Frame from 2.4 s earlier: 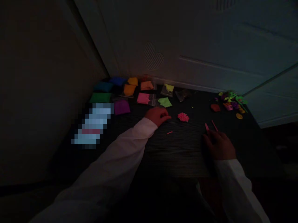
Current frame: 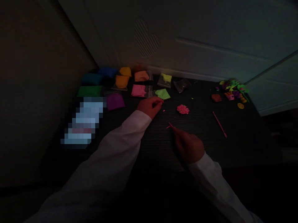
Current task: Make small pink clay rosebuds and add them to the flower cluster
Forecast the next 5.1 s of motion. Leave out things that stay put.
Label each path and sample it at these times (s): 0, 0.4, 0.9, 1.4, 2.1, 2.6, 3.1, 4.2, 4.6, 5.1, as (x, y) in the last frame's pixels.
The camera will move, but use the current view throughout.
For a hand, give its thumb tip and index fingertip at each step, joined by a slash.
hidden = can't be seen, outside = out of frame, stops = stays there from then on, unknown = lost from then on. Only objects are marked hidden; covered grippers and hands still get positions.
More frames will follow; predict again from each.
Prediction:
pink plastic clay knife: (173, 127) (173, 127) (173, 128) (172, 125) (178, 123) (171, 126) (171, 124) (172, 124) (178, 121) (181, 119)
left hand: (161, 104)/(163, 103) (162, 104)/(163, 103) (162, 105)/(164, 103) (162, 105)/(163, 103) (169, 123)/(168, 121) (166, 125)/(166, 123) (165, 120)/(165, 120) (164, 111)/(165, 110) (163, 113)/(165, 108) (167, 116)/(166, 115)
right hand: (177, 138)/(173, 128) (178, 138)/(173, 128) (177, 137)/(172, 128) (177, 136)/(173, 127) (181, 133)/(179, 124) (175, 136)/(171, 126) (176, 136)/(171, 125) (177, 135)/(173, 126) (182, 132)/(181, 123) (185, 131)/(184, 122)

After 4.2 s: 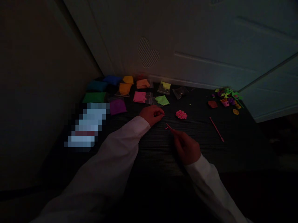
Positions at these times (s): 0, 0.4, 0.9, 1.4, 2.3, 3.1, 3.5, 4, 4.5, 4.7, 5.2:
pink plastic clay knife: (171, 129) (177, 126) (180, 124) (185, 126) (196, 123) (198, 121) stops
thin pink clay strip: (167, 128) (167, 128) (167, 128) (167, 128) hidden (168, 115) (162, 113) (165, 113) hidden hidden hidden
left hand: (163, 116)/(164, 115) (163, 118)/(165, 113) (166, 121)/(166, 120) (167, 125)/(168, 122) (173, 130)/(173, 130) (168, 113)/(171, 110) (162, 106)/(162, 107) (167, 112)/(168, 103) (170, 117)/(168, 104) (169, 115)/(170, 105) (168, 114)/(170, 109)
right hand: (176, 139)/(172, 130) (181, 136)/(179, 128) (184, 135)/(183, 127) (190, 134)/(187, 128) (201, 130)/(199, 125) (199, 132)/(198, 120) (196, 131)/(199, 122) (182, 114)/(179, 106) (170, 119)/(166, 113) (171, 119)/(170, 117) (178, 116)/(174, 110)

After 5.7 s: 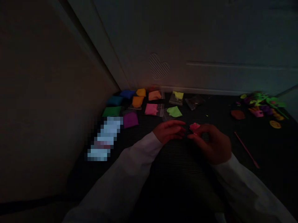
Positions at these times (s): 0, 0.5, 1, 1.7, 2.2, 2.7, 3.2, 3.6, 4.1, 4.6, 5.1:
thin pink clay strip: hidden hidden hidden hidden hidden (180, 129) (185, 132) hidden hidden hidden (185, 154)
left hand: (181, 129)/(184, 124) (181, 130)/(185, 127) (181, 127)/(186, 128) (175, 123)/(190, 130) (179, 128)/(188, 127) (182, 132)/(181, 128) (180, 129)/(181, 128) (169, 115)/(173, 118) stops
right hand: (190, 135)/(194, 133) (190, 135)/(193, 131) (192, 140)/(195, 138) (186, 135)/(184, 122) (190, 133)/(185, 122) (188, 136)/(184, 124) (189, 137)/(186, 130) (187, 159)/(182, 153) (188, 176)/(183, 157) (190, 179)/(183, 156) (189, 180)/(182, 155)

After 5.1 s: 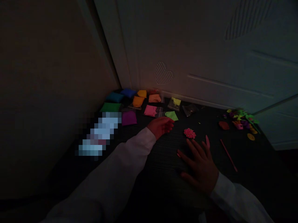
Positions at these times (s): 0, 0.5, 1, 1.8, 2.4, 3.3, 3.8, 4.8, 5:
right hand: (181, 180)/(176, 156) (182, 181)/(176, 155) (180, 183)/(174, 156) (178, 180)/(175, 154) (176, 179)/(174, 152) (176, 175)/(175, 150) (175, 177)/(173, 152) (174, 179)/(169, 153) (174, 174)/(170, 150)

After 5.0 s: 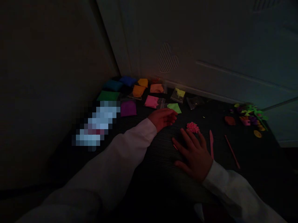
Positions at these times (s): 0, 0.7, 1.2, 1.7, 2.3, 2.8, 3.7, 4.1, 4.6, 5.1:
thin pink clay strip: (176, 147) hidden hidden hidden hidden hidden (170, 151) (161, 145) (156, 142) (152, 139)
left hand: (172, 111)/(176, 114) (173, 111)/(176, 114) (172, 111)/(176, 114) (171, 110)/(176, 113) (171, 110)/(175, 113) (171, 110)/(176, 113) (172, 110)/(176, 114) (172, 110)/(176, 113) (170, 108)/(175, 112) (160, 99)/(167, 104)
right hand: (173, 168)/(171, 143) (172, 171)/(169, 146) (172, 170)/(169, 144) (171, 166)/(170, 142) (171, 168)/(169, 142) (171, 165)/(170, 141) (170, 168)/(168, 144) (171, 166)/(170, 141) (170, 153)/(166, 144) (147, 144)/(157, 140)

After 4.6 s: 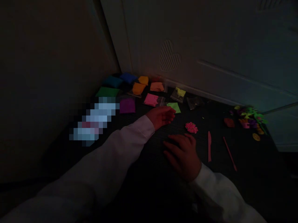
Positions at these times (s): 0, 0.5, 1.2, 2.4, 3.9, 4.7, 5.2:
thin pink clay strip: (154, 141) (150, 137) (155, 135) hidden (173, 140) hidden hidden
left hand: (169, 107)/(174, 111) (159, 98)/(166, 103) (152, 93)/(160, 97) (158, 97)/(166, 102) (158, 97)/(165, 101) (158, 97)/(165, 102) (160, 98)/(166, 103)
right hand: (167, 152)/(163, 143) (145, 142)/(155, 139) (155, 137)/(158, 137) (168, 160)/(175, 140) (167, 159)/(175, 138) (169, 167)/(169, 140) (171, 166)/(169, 140)

